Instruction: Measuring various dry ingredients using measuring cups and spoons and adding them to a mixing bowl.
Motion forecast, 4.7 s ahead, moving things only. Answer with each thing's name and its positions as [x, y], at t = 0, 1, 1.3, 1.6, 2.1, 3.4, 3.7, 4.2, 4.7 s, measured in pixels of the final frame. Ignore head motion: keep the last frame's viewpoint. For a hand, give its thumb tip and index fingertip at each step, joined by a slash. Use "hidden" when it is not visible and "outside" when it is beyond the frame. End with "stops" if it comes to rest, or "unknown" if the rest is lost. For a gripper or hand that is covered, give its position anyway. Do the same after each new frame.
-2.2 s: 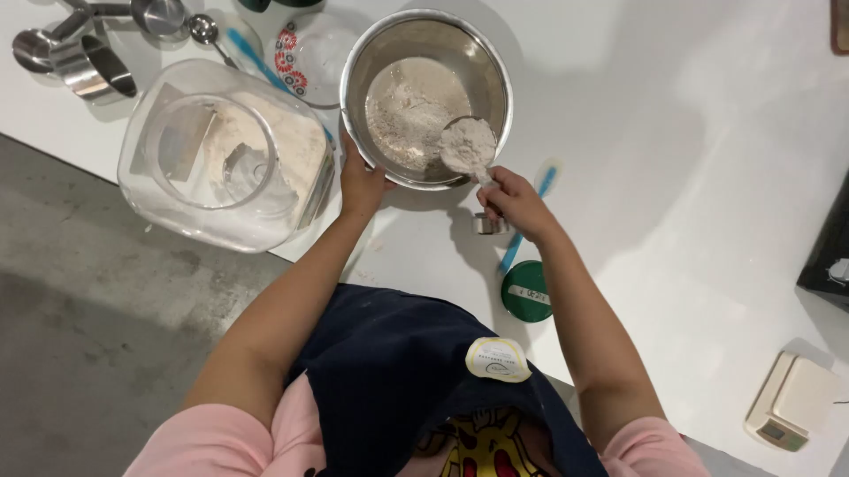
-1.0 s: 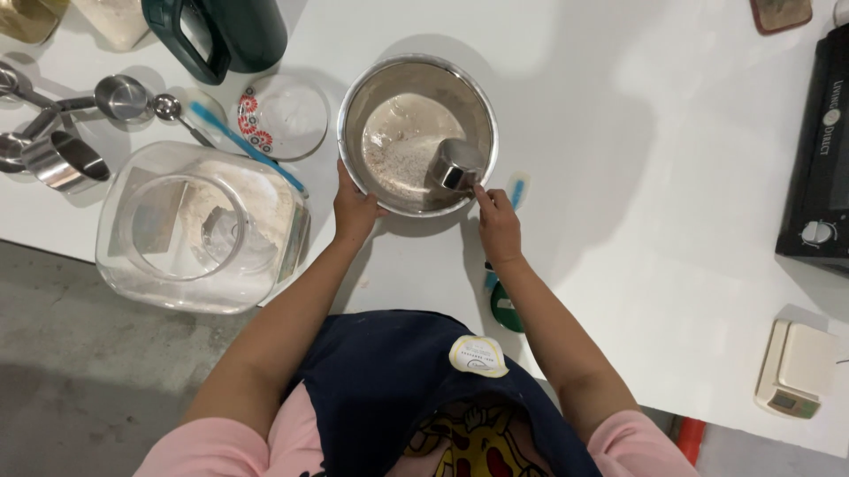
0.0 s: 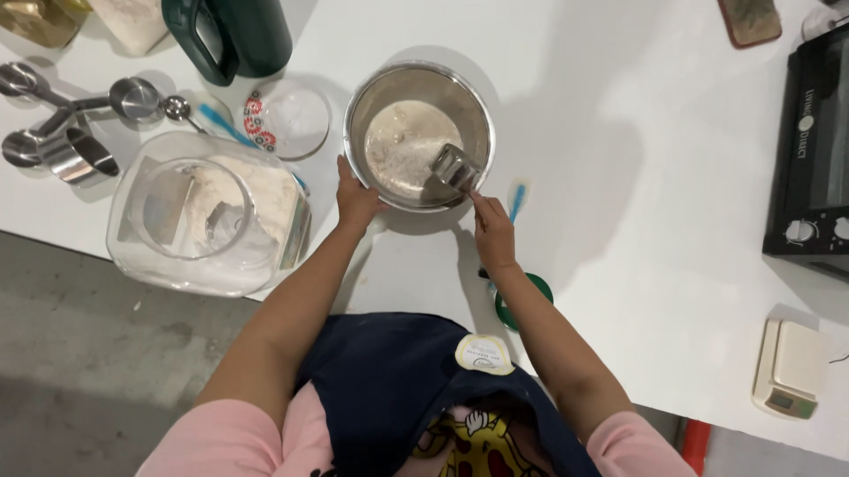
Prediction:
set of three steel measuring cups: [467, 191] [392, 268] [396, 277] stops
clear plastic flour jar: [208, 215] [208, 215] [208, 215] [219, 215] [204, 214] [241, 267] [235, 267] [252, 255] [253, 254]
blue silicone spatula: [513, 215] [513, 215] [513, 215] [513, 215] [513, 215] [337, 251] [319, 251] [294, 252] [296, 273]
left hand: [376, 188]/[337, 156] [133, 226]/[111, 196] [136, 213]/[112, 194] [99, 223]/[130, 219] [130, 216]/[112, 190] [304, 241]/[303, 221] [312, 239]/[306, 232] [328, 241]/[315, 223] [329, 242]/[319, 225]
right hand: [478, 214]/[471, 193] [391, 250]/[400, 247] [463, 240]/[460, 233] [381, 251]/[378, 243] [472, 206]/[471, 199] [379, 267]/[347, 245] [311, 257]/[297, 239] [316, 259]/[309, 234] [316, 268]/[306, 240]

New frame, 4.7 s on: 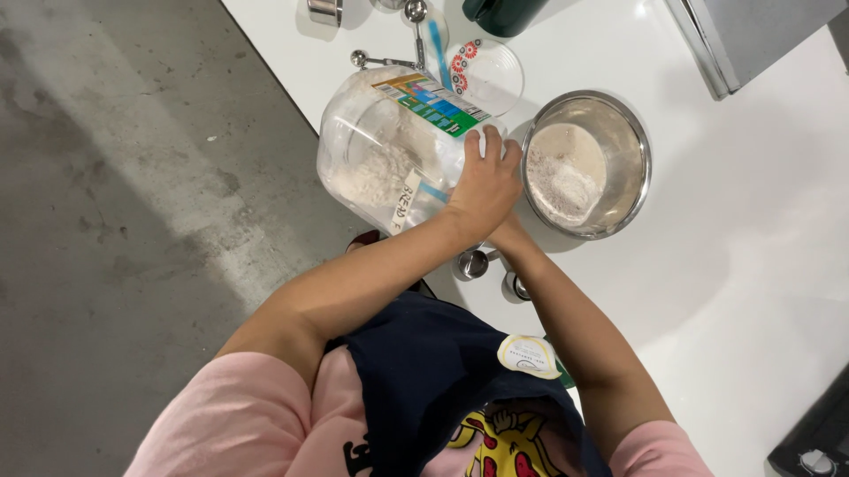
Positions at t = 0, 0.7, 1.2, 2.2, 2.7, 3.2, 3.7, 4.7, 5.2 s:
clear plastic flour jar: [409, 154] [401, 144] [399, 137] [399, 137] [401, 135] [402, 139] [398, 141] [389, 124] [396, 125]
blue silicone spatula: [434, 192] [429, 180] [498, 215] [501, 240] [546, 238] [483, 205] [430, 176] [472, 199] [507, 214]
left hand: [501, 184]/[500, 165] [494, 172]/[493, 154] [486, 151]/[484, 146] [479, 140]/[477, 137] [481, 140]/[482, 138] [494, 170]/[488, 156] [489, 177]/[490, 161] [481, 143]/[477, 139] [481, 141]/[479, 141]
right hand: [454, 200]/[460, 172] [479, 215]/[483, 229] [529, 240]/[518, 235] [523, 266]/[516, 256] [566, 276]/[557, 253] [491, 197]/[486, 187] [442, 181]/[448, 157] [489, 212]/[483, 209] [529, 236]/[522, 231]

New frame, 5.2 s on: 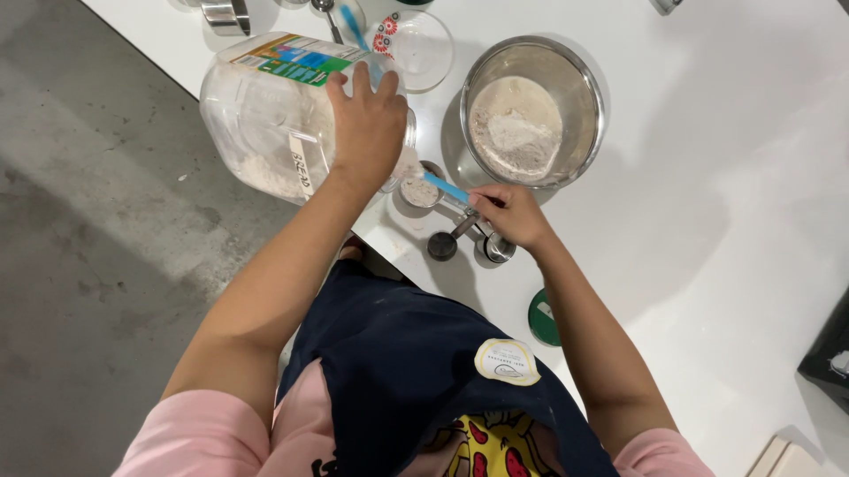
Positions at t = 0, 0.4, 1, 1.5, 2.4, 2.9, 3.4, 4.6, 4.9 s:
blue silicone spatula: [439, 183] [479, 199] [458, 198] [471, 186] [326, 162] [398, 160] [481, 182] [409, 139] [320, 136]
left hand: [391, 115]/[390, 115] [392, 108]/[390, 108] [389, 110]/[389, 108] [385, 108]/[386, 106] [392, 122]/[390, 121] [363, 101]/[377, 89] [355, 91]/[374, 83] [373, 107]/[385, 103] [389, 119]/[389, 116]
right hand: [472, 200]/[467, 197] [513, 217]/[508, 216] [486, 216]/[480, 208] [509, 203]/[498, 198] [389, 181]/[389, 182] [442, 178]/[430, 172] [533, 212]/[520, 206] [445, 165]/[433, 151] [360, 160]/[360, 149]

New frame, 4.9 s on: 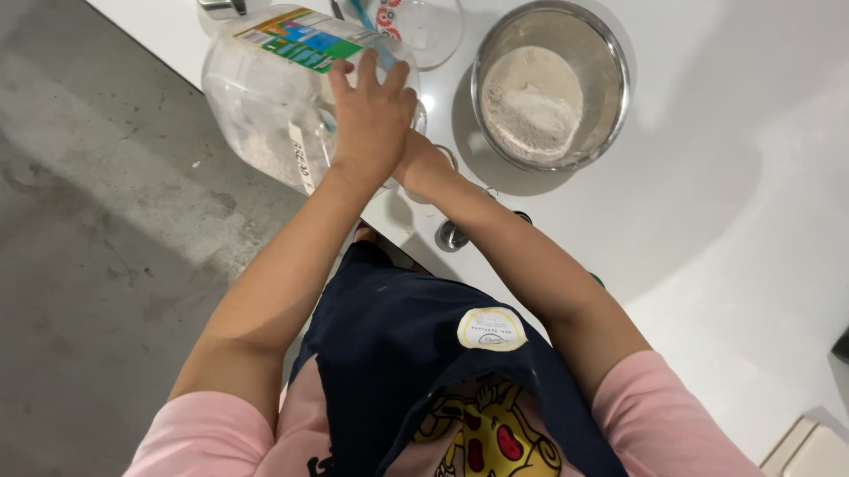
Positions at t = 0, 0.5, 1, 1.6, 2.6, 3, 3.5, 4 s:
clear plastic flour jar: [306, 101] [296, 97] [296, 96] [296, 96] [299, 94] [301, 96] [301, 94] [294, 87]
blue silicone spatula: [328, 123] [408, 147] [502, 169] [500, 179] [499, 148] [456, 145] [406, 142] [507, 177]
left hand: [398, 105]/[399, 102] [366, 86]/[380, 77] [356, 76]/[378, 65] [354, 78]/[377, 64] [361, 79]/[382, 69] [384, 101]/[393, 88] [375, 87]/[389, 79] [346, 63]/[371, 52]
right hand: [370, 148]/[370, 135] [458, 162]/[447, 160] [559, 198]/[546, 194] [539, 210]/[536, 196] [553, 191]/[552, 178] [415, 135]/[405, 110] [447, 162]/[437, 154] [557, 218]/[547, 206]

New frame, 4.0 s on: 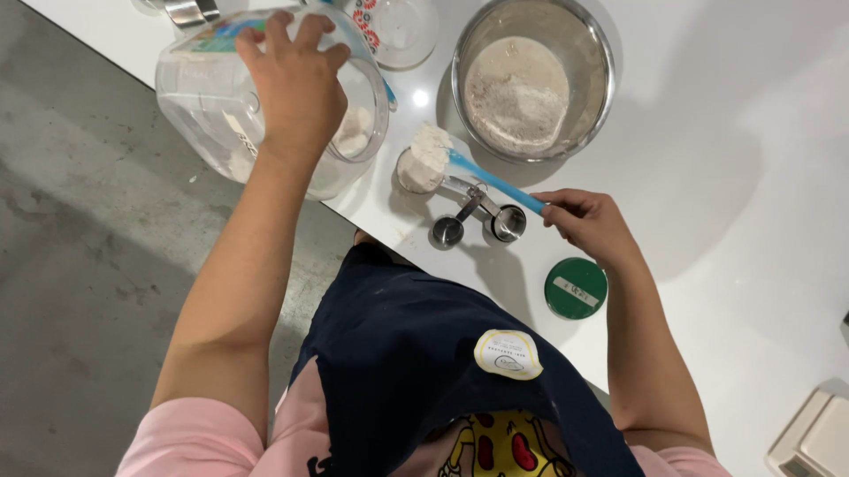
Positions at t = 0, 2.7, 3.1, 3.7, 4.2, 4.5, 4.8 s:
set of three steel measuring cups: [460, 203] [439, 182] [495, 167] [575, 133] [597, 118] [578, 156] [569, 160]
clear plastic flour jar: [269, 102] outside stops
blue silicone spatula: [486, 176] [582, 169] stops
right hand: [543, 212]/[533, 200] [458, 195]/[450, 200] [521, 188]/[512, 193] [550, 150]/[554, 136] [576, 142]/[584, 121] [558, 172]/[564, 161] [553, 176]/[561, 160]

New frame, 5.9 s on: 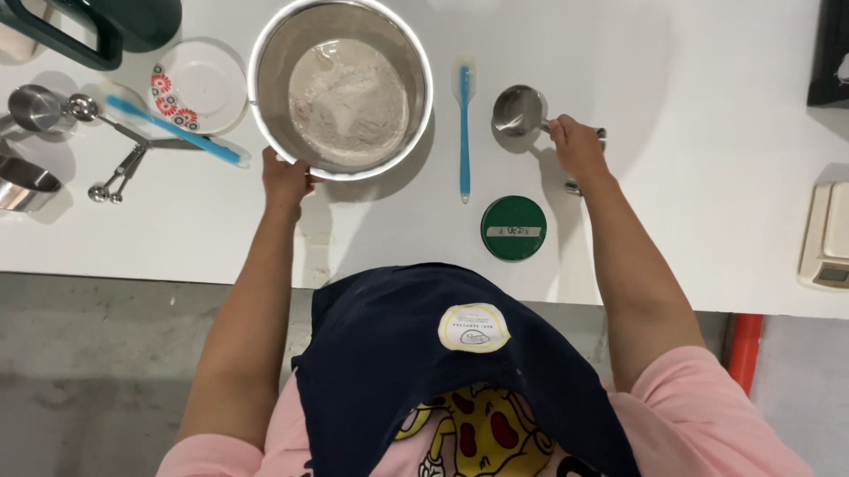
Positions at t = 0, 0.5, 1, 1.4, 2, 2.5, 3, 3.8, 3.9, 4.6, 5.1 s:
steel mixing bowl: [340, 87] [351, 122] [359, 113] [359, 113] [359, 113] [359, 113] [359, 113] [359, 113] [359, 113] hidden hidden
clear plastic flour jar: outside outside outside outside outside outside outside [5, 244] [11, 240] [71, 366] [111, 405]
green jar lid: [513, 228] [512, 232] [523, 201] outside outside outside outside outside outside outside outside
left hand: [304, 162]/[285, 148] [305, 179]/[274, 159] [163, 194]/[144, 175] outside outside outside outside outside outside outside outside
right hand: [552, 122]/[554, 137] [491, 229]/[507, 189] [482, 198]/[542, 162] outside outside outside outside outside outside outside outside

